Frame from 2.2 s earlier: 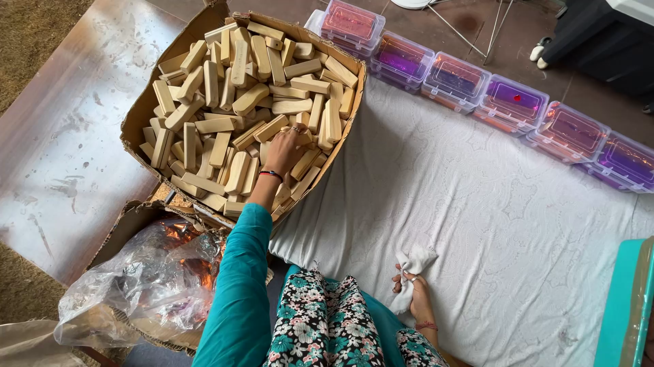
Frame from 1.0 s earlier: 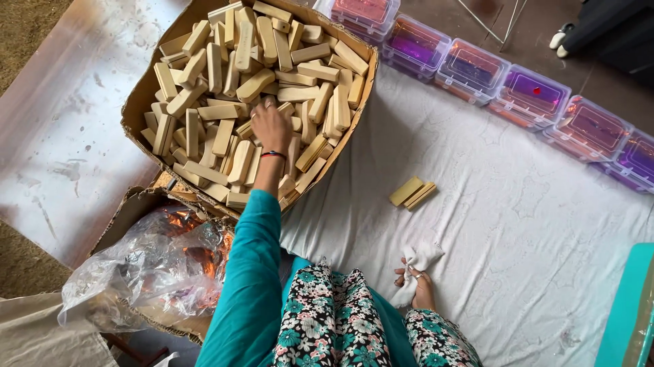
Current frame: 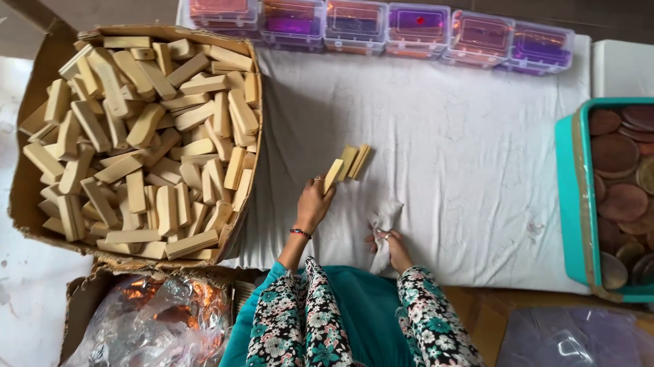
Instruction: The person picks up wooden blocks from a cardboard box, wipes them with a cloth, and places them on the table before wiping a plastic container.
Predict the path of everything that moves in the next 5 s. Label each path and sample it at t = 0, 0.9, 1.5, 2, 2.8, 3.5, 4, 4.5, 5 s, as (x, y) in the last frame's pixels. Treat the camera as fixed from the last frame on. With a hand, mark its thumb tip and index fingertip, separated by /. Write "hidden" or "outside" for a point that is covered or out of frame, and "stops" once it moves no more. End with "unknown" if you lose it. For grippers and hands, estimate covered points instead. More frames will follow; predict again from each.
white cloth: (384, 226) (382, 214) (395, 189) (385, 199) (388, 178) (400, 176) (397, 203) (402, 208) (418, 181)
pale wooden block: (333, 175) (383, 196) (386, 214) (380, 187) (385, 168) (388, 175) (392, 180) (397, 176) (405, 181)
left hand: (334, 188)/(327, 175) (370, 195)/(382, 187) (367, 198)/(386, 194) (370, 195)/(379, 190) (367, 172)/(389, 166) (391, 185)/(383, 168) (391, 184)/(385, 160) (393, 183)/(390, 163) (407, 189)/(397, 169)
right hand: (380, 232)/(370, 229) (392, 213)/(396, 204) (397, 194)/(392, 175) (398, 201)/(391, 184) (395, 198)/(392, 174) (410, 187)/(407, 170) (403, 217)/(394, 204) (407, 218)/(406, 190) (411, 200)/(410, 179)

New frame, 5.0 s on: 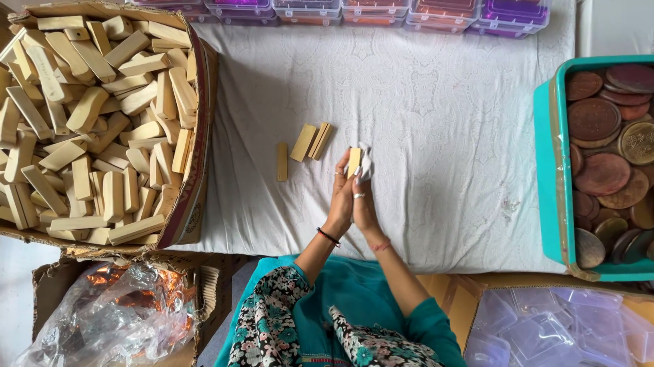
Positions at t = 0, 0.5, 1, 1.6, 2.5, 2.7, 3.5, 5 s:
white cloth: (365, 163) (369, 154) (352, 160) (339, 177) (336, 167) (353, 158) (335, 170) (330, 194)
pale wooden block: (355, 163) (359, 176) (349, 166) (337, 153) (332, 154) (336, 154) (353, 154) (321, 149)
left hand: (354, 172)/(347, 151) (351, 173)/(347, 148) (350, 179)/(351, 163) (331, 164)/(326, 140) (331, 168)/(340, 159) (345, 174)/(360, 168) (342, 163)/(342, 144) (312, 145)/(326, 132)
right hand: (355, 182)/(358, 161) (367, 170)/(362, 157) (360, 169)/(358, 147) (354, 189)/(349, 168) (353, 191)/(345, 170) (361, 164)/(364, 137) (340, 187)/(335, 165) (338, 199)/(335, 171)

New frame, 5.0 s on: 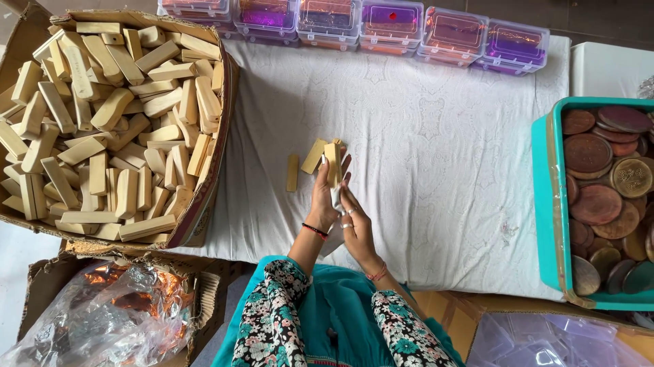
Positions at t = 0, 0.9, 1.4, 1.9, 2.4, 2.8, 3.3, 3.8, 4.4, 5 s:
white cloth: (340, 207) (386, 182) (381, 189) (380, 193) (391, 200) (392, 207) (362, 211) (374, 198) (340, 183) (363, 181)
pale wooden block: (333, 164) (338, 178) (353, 185) (332, 180) (363, 197) (359, 195) (358, 189) (343, 180) (341, 171) (357, 208)
left hand: (324, 159)/(338, 148) (333, 175)/(337, 163) (361, 197)/(356, 183) (338, 191)/(333, 180) (371, 213)/(366, 197) (365, 208)/(361, 197) (355, 204)/(347, 198) (345, 182)/(346, 178) (338, 181)/(342, 169) (354, 191)/(362, 190)
right hand: (347, 212)/(347, 185) (387, 184)/(389, 170) (394, 186)/(396, 177) (407, 195)/(403, 198) (399, 192)/(389, 193) (399, 192)/(392, 198) (358, 209)/(357, 187) (378, 193)/(378, 185) (347, 203)/(342, 187) (372, 173)/(369, 164)

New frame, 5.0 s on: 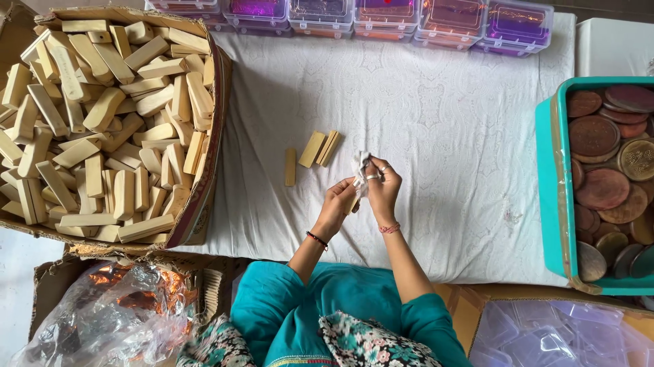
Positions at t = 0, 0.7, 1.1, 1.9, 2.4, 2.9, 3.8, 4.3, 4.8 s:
white cloth: (361, 173) (367, 195) (463, 192) (342, 182) (350, 172) (368, 161) (368, 167) (349, 183) (355, 174)
pale wooden block: (356, 201) (366, 170) (457, 180) (467, 190) stops
pale wooden block: (328, 148) (328, 148) (330, 147) (347, 165) (346, 157) (356, 178) (355, 176) (333, 160) (353, 157)
left hand: (353, 184)/(361, 182) (353, 172)/(353, 156) (353, 165)/(343, 138) (336, 181)/(338, 166) (339, 175)/(343, 163) (349, 178)/(350, 161) (350, 176)/(348, 155) (326, 171)/(325, 152) (346, 168)/(347, 147)
right hand: (370, 165)/(367, 157) (368, 205)/(364, 188) (456, 190)/(460, 185) (340, 199)/(344, 175) (349, 187)/(353, 164) (364, 173)/(360, 159) (364, 176)/(356, 172) (348, 193)/(346, 177) (356, 192)/(357, 172)

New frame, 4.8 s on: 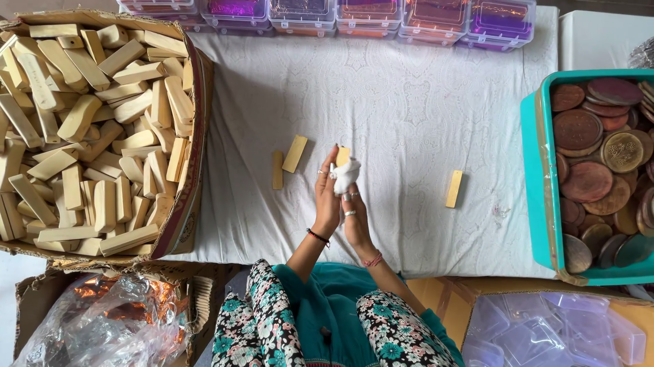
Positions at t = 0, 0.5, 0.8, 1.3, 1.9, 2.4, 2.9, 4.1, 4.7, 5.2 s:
white cloth: (345, 176) (350, 191) (353, 165) (351, 175) (358, 190) (432, 180) (378, 186) (335, 144) (355, 150) (347, 159)
pale wooden block: (342, 160) (335, 164) (354, 187) (338, 174) (345, 176) (446, 166) (416, 171) stops
pale wooden block: (294, 153) (294, 153) (294, 153) (294, 153) (294, 153) (306, 148) (350, 171) (327, 138) (335, 142) hidden
left hand: (335, 171)/(336, 149) (323, 163)/(330, 149) (348, 172)/(356, 173) (335, 175)/(345, 171) (337, 177)/(349, 171) (324, 172)/(307, 150) (338, 176)/(343, 162) (324, 146)/(333, 127) (332, 141)/(338, 115) (343, 155)/(340, 129)
right hand: (347, 195)/(347, 174) (352, 200)/(355, 188) (364, 171)/(356, 164) (357, 184)/(351, 170) (356, 197)/(357, 181) (437, 189)/(442, 173) (378, 194)/(377, 173) (349, 161)/(349, 135) (357, 158)/(354, 135) (356, 161)/(356, 135)

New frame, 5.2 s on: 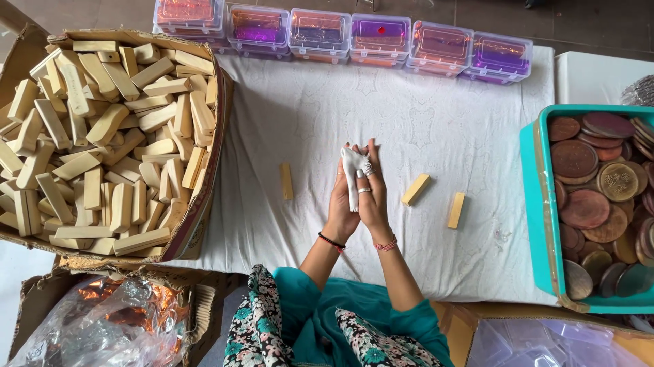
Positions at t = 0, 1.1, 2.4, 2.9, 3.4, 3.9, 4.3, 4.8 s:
white cloth: (353, 171) (340, 185) (362, 180) (368, 167) (349, 184) (352, 186) (347, 187) (346, 200)
pale wooden block: hidden (338, 162) (357, 155) (363, 167) (347, 168) (350, 168) (345, 167) (345, 175)
left hand: (349, 168)/(347, 145) (334, 176)/(336, 160) (351, 173)/(348, 149) (353, 179)/(357, 158) (337, 178)/(329, 154) (345, 180)/(347, 165) (339, 178)/(335, 155) (338, 180)/(340, 164)
right hand: (361, 173)/(362, 149) (351, 194)/(348, 170) (363, 182)/(365, 158) (373, 178)/(379, 153) (356, 193)/(356, 167) (355, 190)/(361, 163) (355, 189)/(358, 164) (354, 198)/(354, 172)

